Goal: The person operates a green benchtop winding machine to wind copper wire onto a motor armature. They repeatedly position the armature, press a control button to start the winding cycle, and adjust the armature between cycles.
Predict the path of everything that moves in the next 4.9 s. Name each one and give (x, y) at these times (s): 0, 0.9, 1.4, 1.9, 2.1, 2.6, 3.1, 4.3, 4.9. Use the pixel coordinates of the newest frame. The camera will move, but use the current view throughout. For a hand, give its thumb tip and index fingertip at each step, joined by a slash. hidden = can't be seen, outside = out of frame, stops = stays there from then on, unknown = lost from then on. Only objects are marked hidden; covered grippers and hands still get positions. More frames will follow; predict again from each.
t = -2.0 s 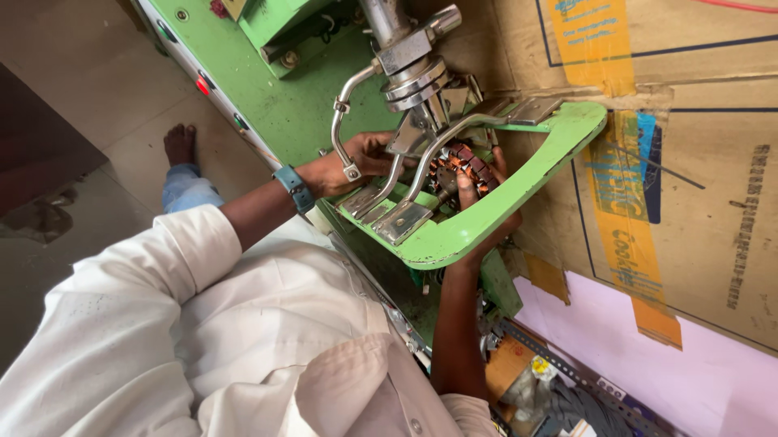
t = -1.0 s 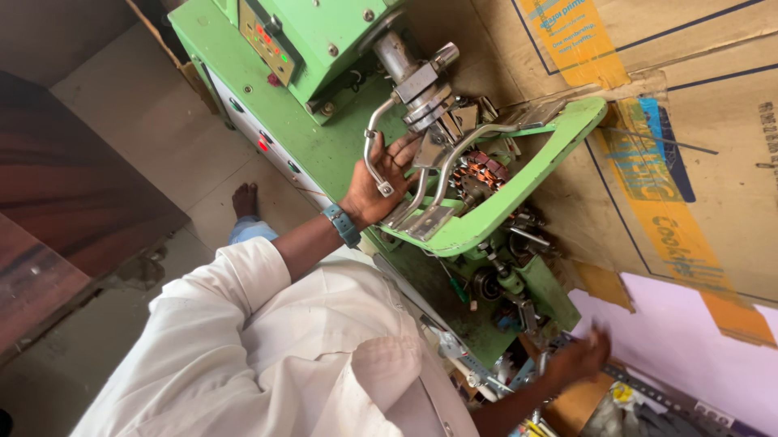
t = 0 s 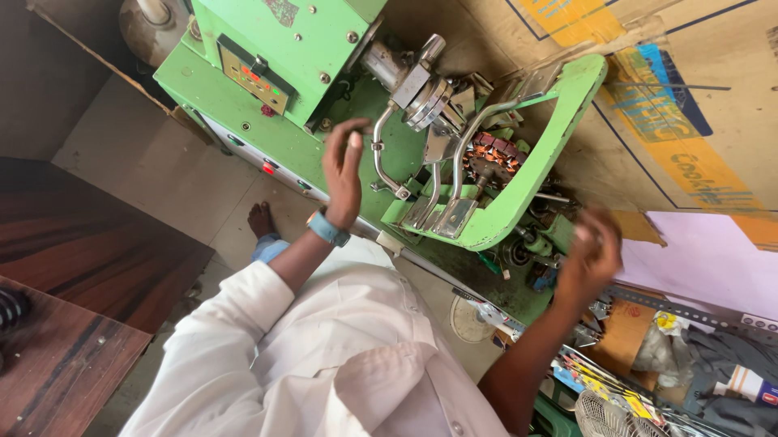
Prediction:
copper-wound motor armature: (494, 161) (490, 161) (485, 157) (483, 153) (483, 153) (484, 157) (480, 150) (486, 151) (495, 160)
curved steel winding arm: (377, 144) (375, 140) (383, 126) stops
left hand: (355, 137)/(367, 126) (404, 196)/(425, 175) (418, 175)/(422, 146) (260, 197)/(263, 186) (266, 189)/(265, 176) (281, 204)/(269, 191) (244, 255)/(228, 252) (259, 236)/(284, 232) (269, 233)/(290, 233)
right hand: (576, 231)/(579, 223) (511, 129)/(490, 126) (497, 131)/(486, 122) (494, 126)/(483, 113) (494, 121)/(478, 112) (487, 109)/(472, 108) (483, 113)/(467, 106) (525, 139)/(487, 111) (510, 173)/(511, 140)

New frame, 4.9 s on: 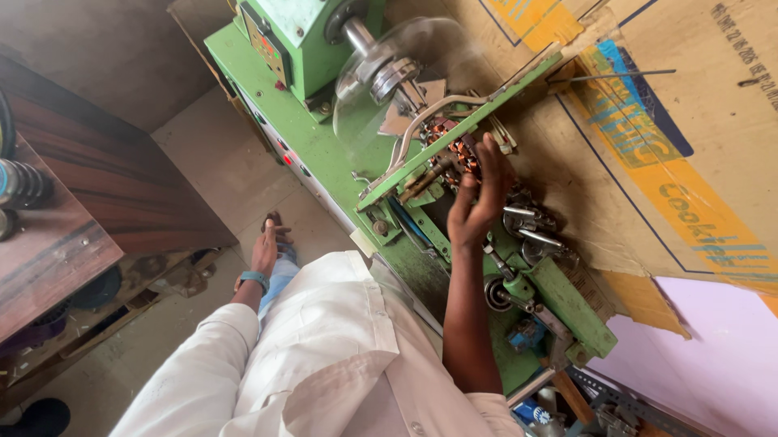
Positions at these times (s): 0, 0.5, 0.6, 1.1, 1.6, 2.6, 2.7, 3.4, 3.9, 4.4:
left hand: (270, 215)/(292, 227) (275, 222)/(295, 234) (272, 224)/(294, 236) (276, 205)/(300, 219) (270, 210)/(294, 224) (287, 214)/(302, 229) (289, 215)/(303, 230) (295, 226)/(297, 240) (306, 227)/(311, 240) (295, 232)/(300, 246)
right hand: (475, 174)/(481, 142) (471, 187)/(471, 147) (471, 189)/(470, 148) (473, 181)/(486, 148) (494, 151)/(486, 144) (489, 147)/(484, 147) (499, 155)/(489, 153) (489, 162)/(492, 157) (501, 169)/(493, 157) (489, 180)/(499, 159)

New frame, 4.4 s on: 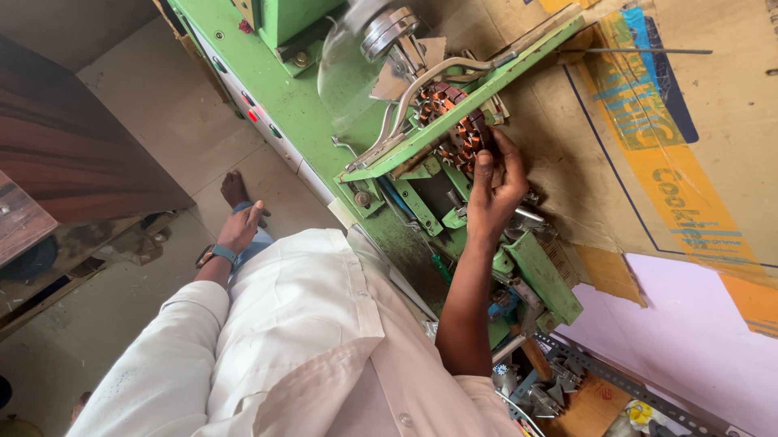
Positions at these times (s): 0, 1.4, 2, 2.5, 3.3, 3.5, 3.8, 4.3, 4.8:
chrome lever handle: (508, 350) (508, 350) (508, 350) (508, 350) (508, 350) (508, 350) (508, 350) (508, 350) (491, 366)
left hand: (263, 197)/(269, 212) (263, 195)/(259, 214) (259, 190)/(257, 202) (264, 188)/(264, 200) (244, 200)/(250, 211) (243, 198)/(244, 209) (196, 183)/(220, 197) (59, 57)/(127, 57) outside
right hand: (484, 154)/(493, 131) (505, 120)/(494, 103) (509, 126)/(492, 112) (507, 125)/(497, 119) (506, 121)/(495, 113) (505, 121)/(492, 115) (501, 119)/(492, 115) (589, 245)/(586, 242) (545, 369)/(543, 376)

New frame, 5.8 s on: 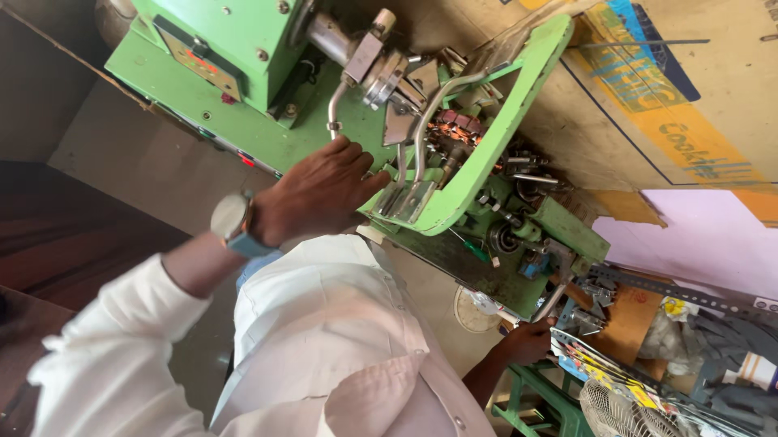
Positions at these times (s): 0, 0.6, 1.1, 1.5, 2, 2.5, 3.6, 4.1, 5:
copper-wound motor armature: (456, 136) (456, 136) (456, 136) (464, 146) (464, 147) (477, 143) (467, 141) (467, 141) (463, 132)
curved steel winding arm: (334, 126) (339, 117) (349, 109) (351, 114) (338, 98) stops
chrome lever handle: (547, 307) (583, 313) (550, 339) (550, 339) (550, 339) (550, 339) (550, 339) (554, 318) (548, 316)
left hand: (375, 220)/(381, 179) (389, 233)/(399, 181) (396, 216)/(403, 187) (393, 194)/(408, 170) (341, 125)/(350, 121) (454, 135)/(461, 125) (378, 144)/(389, 142) (338, 134)/(347, 151) (370, 9)/(390, 16)
right hand: (554, 320)/(530, 326) (607, 306)/(596, 313) (616, 168)/(617, 146) (481, 143)/(499, 106) (489, 140)/(501, 111) (488, 138)/(503, 115) (596, 225)/(610, 215) (557, 329)/(554, 332) (447, 126)/(453, 99)

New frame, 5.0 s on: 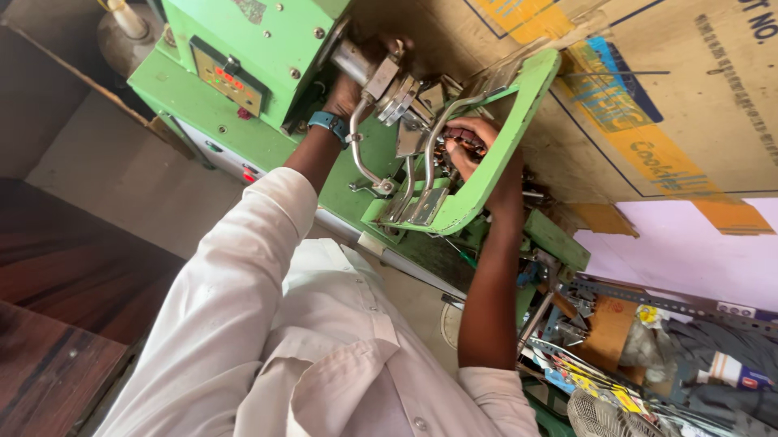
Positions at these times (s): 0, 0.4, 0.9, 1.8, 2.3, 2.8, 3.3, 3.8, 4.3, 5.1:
copper-wound motor armature: (463, 148) (458, 147) (466, 144) (463, 147) (460, 146) (458, 149) (460, 153) (448, 152) stops
left hand: (374, 40)/(390, 46) (317, 143)/(327, 180) (167, 146)/(186, 139) (248, 223)/(255, 228) (272, 240)/(269, 239) (270, 244)/(268, 242) (271, 248)/(266, 240) (269, 251)/(263, 240) (283, 247)/(277, 238) (281, 248)/(276, 242)
right hand: (448, 143)/(453, 119) (445, 146)/(457, 126) (452, 140)/(461, 123) (449, 140)/(457, 118) (448, 139)/(455, 117) (469, 144)/(475, 121) (523, 153)/(490, 140) (489, 120)/(463, 118) stops

